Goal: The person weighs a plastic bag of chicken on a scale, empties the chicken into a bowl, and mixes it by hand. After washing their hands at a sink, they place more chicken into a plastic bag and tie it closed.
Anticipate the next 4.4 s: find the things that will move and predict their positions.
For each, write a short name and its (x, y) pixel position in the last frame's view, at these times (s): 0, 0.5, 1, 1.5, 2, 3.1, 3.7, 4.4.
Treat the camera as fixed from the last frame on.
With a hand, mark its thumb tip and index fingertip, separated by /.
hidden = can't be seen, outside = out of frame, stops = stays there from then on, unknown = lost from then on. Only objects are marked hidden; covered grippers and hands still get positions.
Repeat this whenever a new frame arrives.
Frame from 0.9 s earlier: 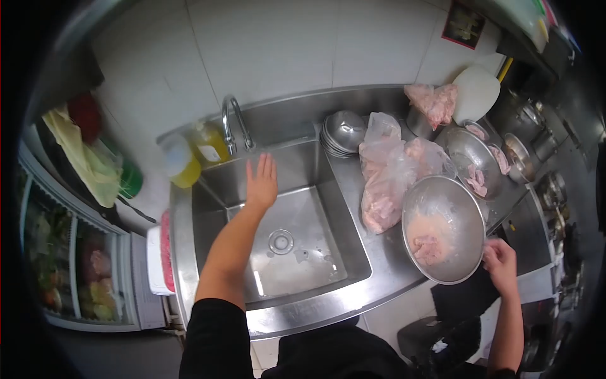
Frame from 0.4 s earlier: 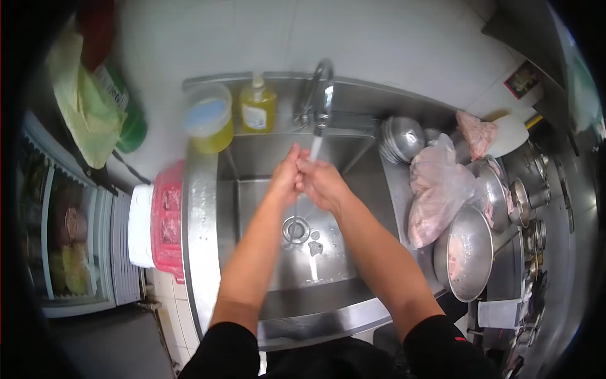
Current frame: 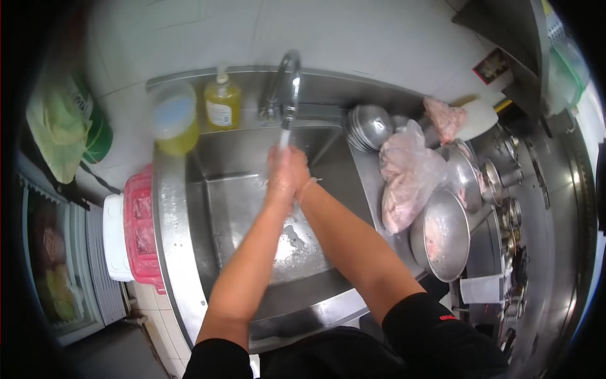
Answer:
left hand: (283, 148)/(289, 145) (268, 149)/(282, 153) (254, 143)/(266, 147) (287, 188)/(282, 189) (418, 201)/(398, 170) (274, 131)/(264, 133) (417, 210)/(407, 177) (435, 168)/(429, 159)
right hand: (274, 143)/(266, 152) (271, 157)/(267, 156) (259, 155)/(251, 159) (332, 186)/(330, 185) (449, 222)/(451, 220) (483, 222)/(488, 218) (428, 179)/(428, 180) (415, 208)/(427, 185)

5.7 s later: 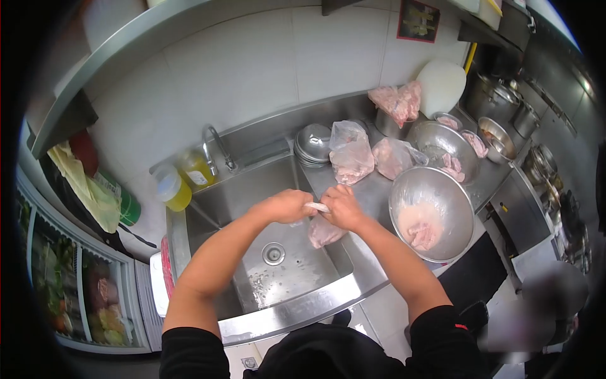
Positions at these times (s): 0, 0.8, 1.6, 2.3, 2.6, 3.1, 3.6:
clear plastic bag of chicken: (325, 228) (205, 138) (344, 207) (346, 221) (356, 225) stops
left hand: (313, 212)/(308, 209) (273, 112)/(282, 108) (340, 195)/(340, 199) (347, 196)/(356, 190) (356, 202)/(356, 196) (356, 198)/(362, 194) (348, 192)/(349, 196)
right hand: (322, 212)/(322, 203) (244, 101)/(255, 99) (344, 189)/(345, 190) (351, 205)/(351, 200) (364, 198)/(365, 194) (364, 198)/(365, 192) (358, 205)/(357, 199)

